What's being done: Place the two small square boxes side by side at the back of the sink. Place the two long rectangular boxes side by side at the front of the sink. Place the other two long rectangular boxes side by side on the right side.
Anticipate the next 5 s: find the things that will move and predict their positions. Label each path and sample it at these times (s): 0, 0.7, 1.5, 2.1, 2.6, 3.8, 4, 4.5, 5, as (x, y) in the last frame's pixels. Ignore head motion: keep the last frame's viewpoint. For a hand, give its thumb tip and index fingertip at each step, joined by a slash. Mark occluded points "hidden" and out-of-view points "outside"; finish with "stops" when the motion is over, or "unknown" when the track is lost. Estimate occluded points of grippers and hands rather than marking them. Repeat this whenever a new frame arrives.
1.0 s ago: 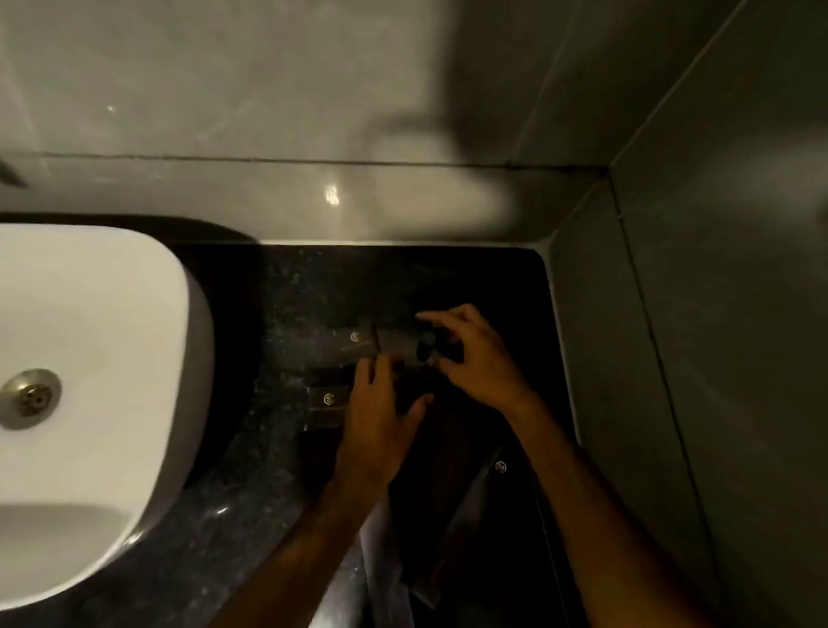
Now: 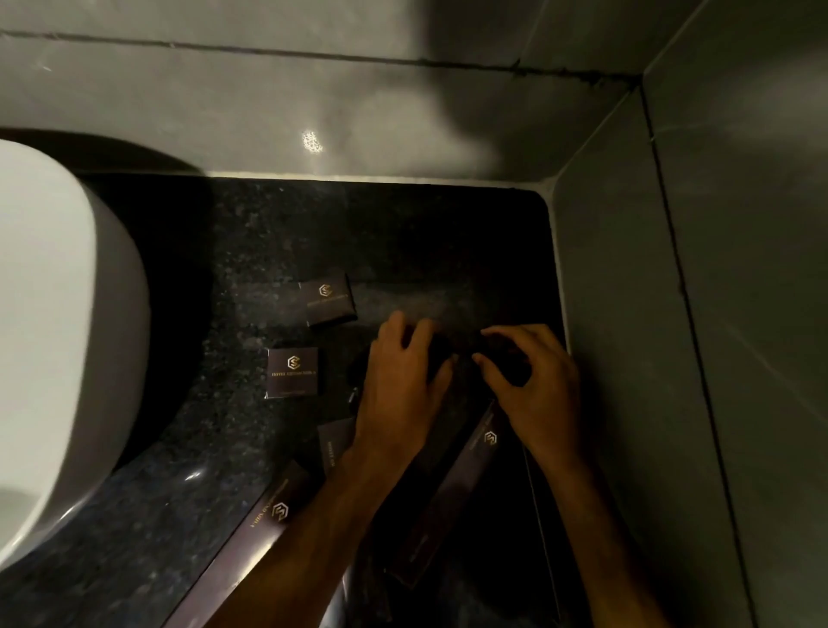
small square brown box: (292, 372) (293, 373) (290, 350) stops
small square brown box: (327, 299) (333, 308) (355, 342) stops
long rectangular brown box: (239, 554) (239, 554) (239, 554) (255, 547) (275, 515) (287, 539) stops
long rectangular brown box: (339, 466) (339, 466) (339, 466) (325, 523) (333, 516) (347, 533) (349, 533) stops
long rectangular brown box: (452, 495) (452, 495) (452, 495) (452, 495) (452, 495) (452, 495) (452, 495) (452, 495) (470, 524)
long rectangular brown box: (556, 544) (556, 544) (556, 544) (556, 544) (556, 544) (556, 544) (556, 544) (542, 515) (515, 519)
left hand: (449, 363)/(436, 334) (284, 412)/(272, 334) (285, 381)/(272, 317) (254, 603)/(242, 511) (266, 562)/(266, 483) (269, 588)/(274, 504) (271, 587)/(274, 505) (391, 585)/(404, 524) (483, 610)/(477, 504)
right hand: (480, 356)/(490, 332) (337, 343)/(328, 279) (351, 372)/(349, 317) (333, 559)/(329, 476) (342, 544)/(350, 463) (342, 570)/(353, 491) (342, 570)/(351, 492) (507, 552)/(532, 497) (503, 574)/(514, 511)

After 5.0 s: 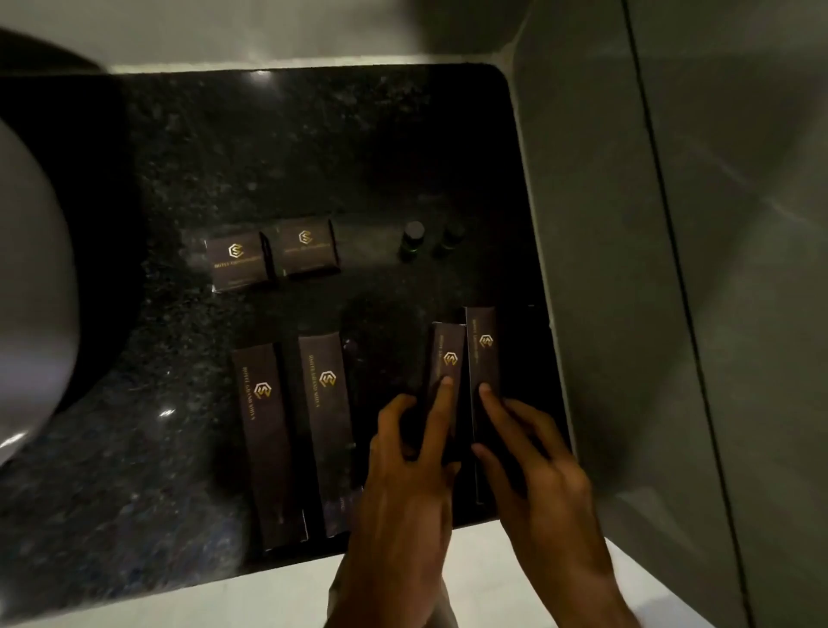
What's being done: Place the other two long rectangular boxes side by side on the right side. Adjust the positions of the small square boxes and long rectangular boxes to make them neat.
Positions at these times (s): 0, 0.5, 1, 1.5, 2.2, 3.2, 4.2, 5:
long rectangular brown box: (444, 408) (434, 402) (430, 406) (434, 405) (436, 406) (400, 411) stops
left hand: (465, 487)/(450, 391) (456, 460)/(432, 378) (458, 478)/(432, 387) (459, 472)/(432, 385) (459, 472)/(431, 386) (246, 295)/(230, 223) (265, 507)/(234, 415) (268, 510)/(252, 422)
right hand: (481, 452)/(488, 393) (483, 456)/(489, 397) (477, 461)/(488, 400) (489, 463)/(495, 404) (490, 462)/(501, 398) (312, 275)/(306, 215) (326, 497)/(319, 401) (342, 503)/(344, 408)

